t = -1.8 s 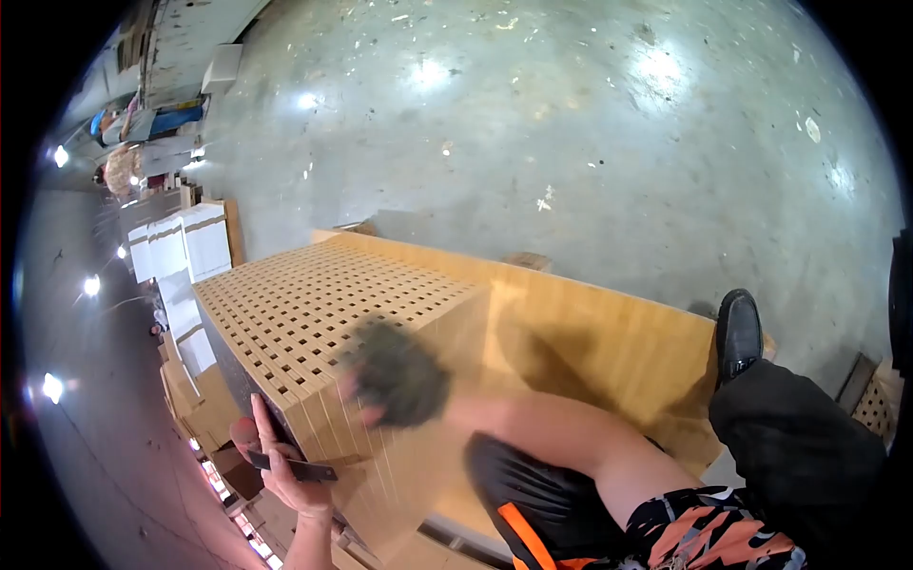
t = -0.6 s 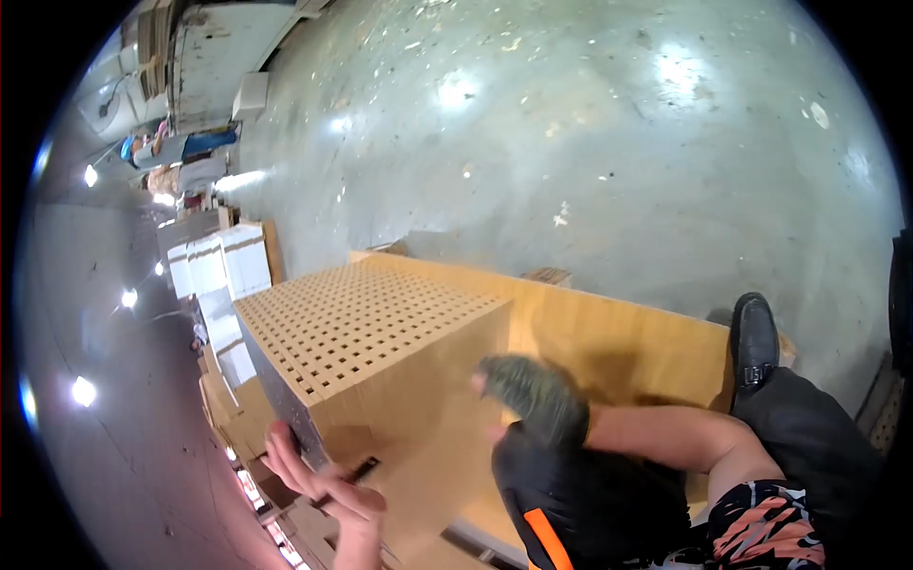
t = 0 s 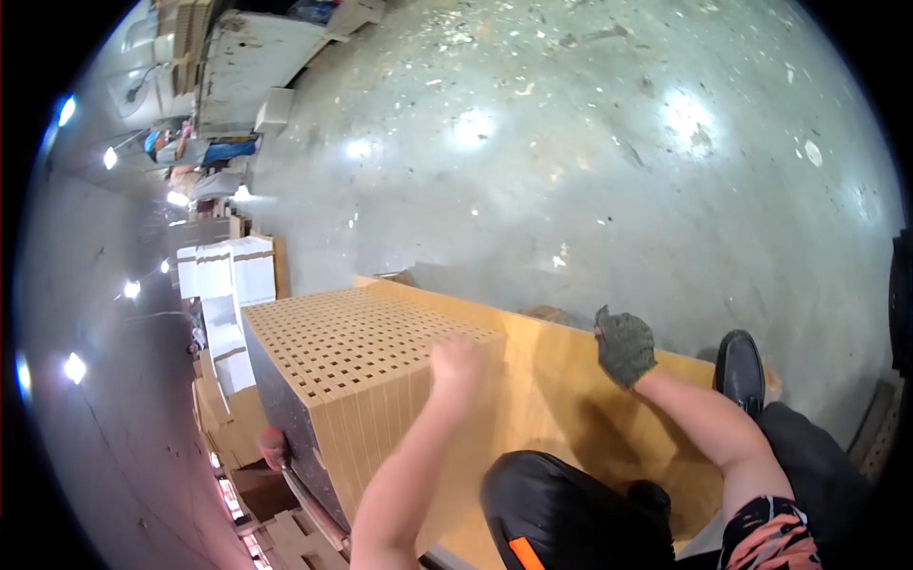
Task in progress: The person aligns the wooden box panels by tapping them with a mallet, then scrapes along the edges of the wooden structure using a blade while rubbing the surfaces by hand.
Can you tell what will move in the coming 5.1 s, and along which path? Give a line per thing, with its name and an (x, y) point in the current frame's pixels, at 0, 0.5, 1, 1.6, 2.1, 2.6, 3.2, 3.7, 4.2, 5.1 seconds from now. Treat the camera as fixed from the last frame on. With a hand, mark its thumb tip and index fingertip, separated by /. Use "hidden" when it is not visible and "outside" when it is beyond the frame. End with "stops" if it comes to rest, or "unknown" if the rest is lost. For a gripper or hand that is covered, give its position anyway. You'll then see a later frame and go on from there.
flat dark metal scraper blade: (598, 329) (584, 320) (583, 321) (579, 314) (540, 315) (537, 314) (541, 315) (539, 316) (538, 314) (506, 333)
left hand: (467, 364)/(461, 350) (473, 367)/(476, 367) (392, 411)/(387, 405) (340, 409)/(311, 386) (345, 418)/(313, 398) (335, 409)/(323, 398) (331, 404)/(325, 401) (330, 404)/(328, 402) (338, 407)/(328, 398) (347, 427)/(283, 368)
right hand: (603, 328)/(603, 318) (595, 328)/(597, 321) (593, 328)/(595, 312) (590, 327)/(591, 314) (553, 320)/(553, 310) (550, 320)/(550, 305) (553, 322)/(551, 309) (553, 320)/(553, 306) (553, 319)/(552, 309) (507, 346)/(511, 328)

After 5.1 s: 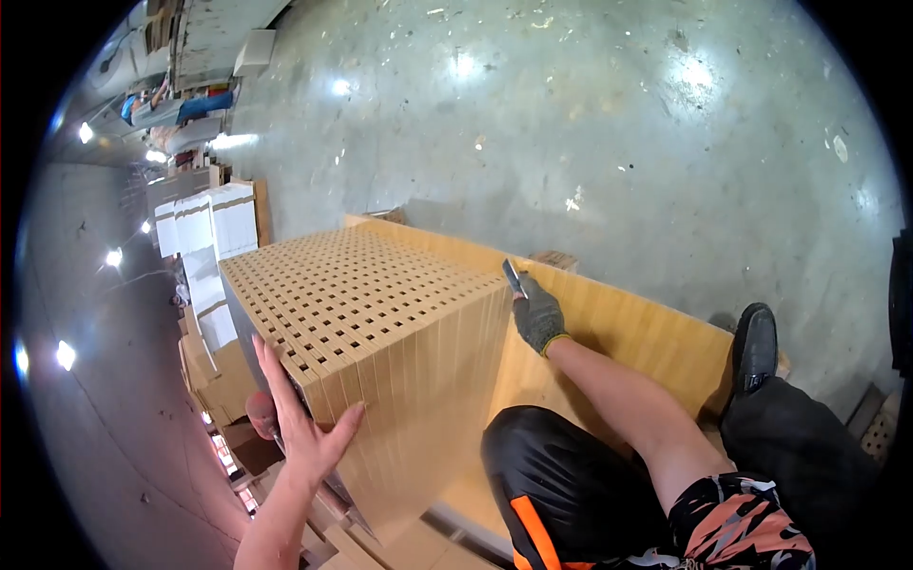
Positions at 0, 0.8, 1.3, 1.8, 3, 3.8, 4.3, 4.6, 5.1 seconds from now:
flat dark metal scraper blade: (515, 281) (443, 314) (337, 406) (449, 292) (362, 361) (396, 350) (516, 279) (389, 354) (404, 326)
left hand: (346, 402)/(266, 340) (358, 403)/(267, 348) (353, 405)/(268, 348) (348, 397)/(263, 347) (350, 401)/(264, 345) (349, 403)/(264, 346) (351, 401)/(269, 346) (354, 407)/(269, 350) (272, 412)/(271, 355)
right hand: (516, 294)/(520, 274) (458, 348)/(438, 332) (381, 411)/(353, 382) (441, 312)/(445, 292) (371, 390)/(374, 378) (415, 380)/(401, 375) (521, 299)/(526, 283) (393, 386)/(386, 335) (383, 363)/(384, 324)

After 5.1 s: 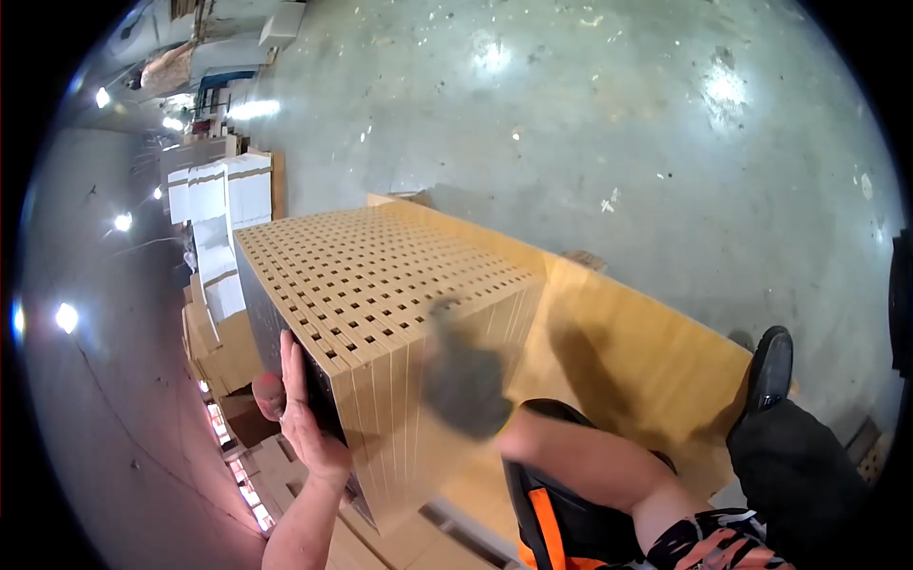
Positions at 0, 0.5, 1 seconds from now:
flat dark metal scraper blade: (439, 316) (292, 405) (500, 273)
right hand: (414, 354)/(418, 313) (340, 440)/(319, 382) (493, 311)/(498, 278)

